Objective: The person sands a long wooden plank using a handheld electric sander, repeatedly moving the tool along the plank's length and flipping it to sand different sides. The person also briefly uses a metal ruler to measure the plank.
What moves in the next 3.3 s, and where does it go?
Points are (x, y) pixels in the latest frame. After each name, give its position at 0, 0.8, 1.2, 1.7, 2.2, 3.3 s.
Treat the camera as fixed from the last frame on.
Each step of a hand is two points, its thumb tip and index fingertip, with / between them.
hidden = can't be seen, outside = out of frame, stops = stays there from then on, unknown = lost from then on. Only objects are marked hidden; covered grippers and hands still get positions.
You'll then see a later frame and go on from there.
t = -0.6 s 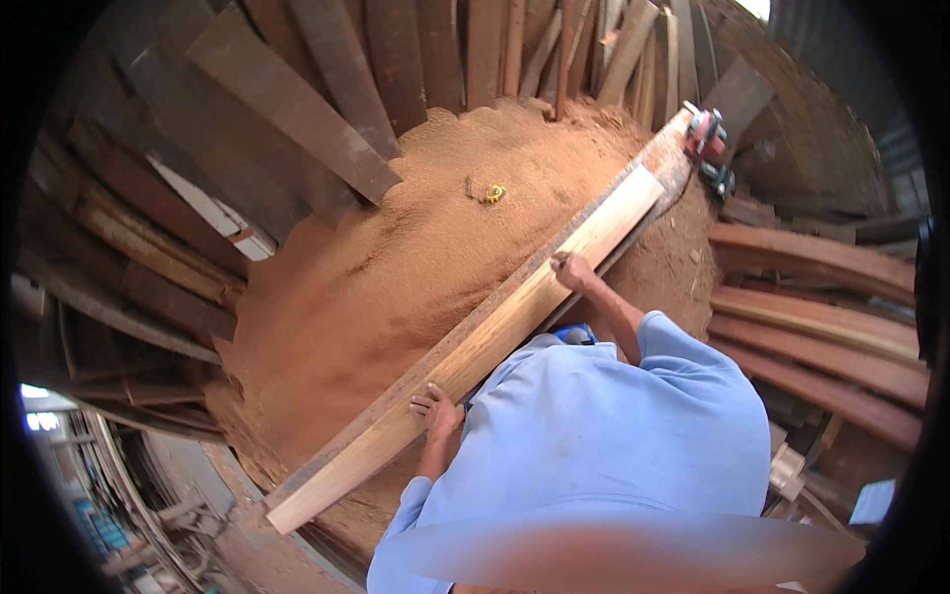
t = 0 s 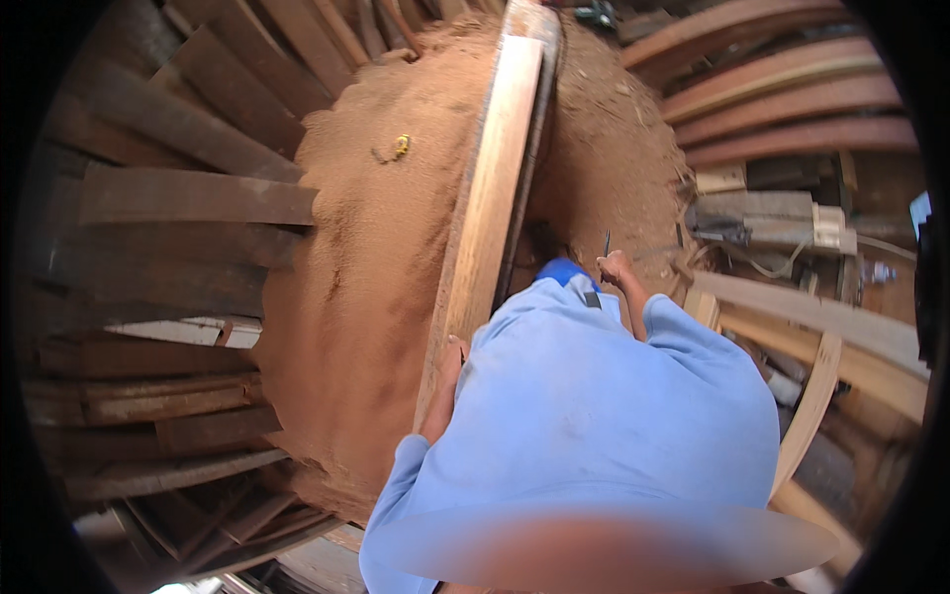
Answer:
metal ruler (try square): (607, 248) (663, 251) (674, 244) hidden hidden hidden
long pale wooden plank: (478, 260) (475, 217) (471, 216) (484, 219) (479, 201) (479, 201)
left hand: (471, 356)/(456, 353) (465, 282)/(440, 285) (459, 290)/(431, 294) (542, 202)/(502, 188) (528, 151)/(490, 139) unknown
right hand: (597, 257)/(606, 268) (652, 258)/(658, 272) (658, 244)/(660, 255) (812, 40)/(777, 13) unknown

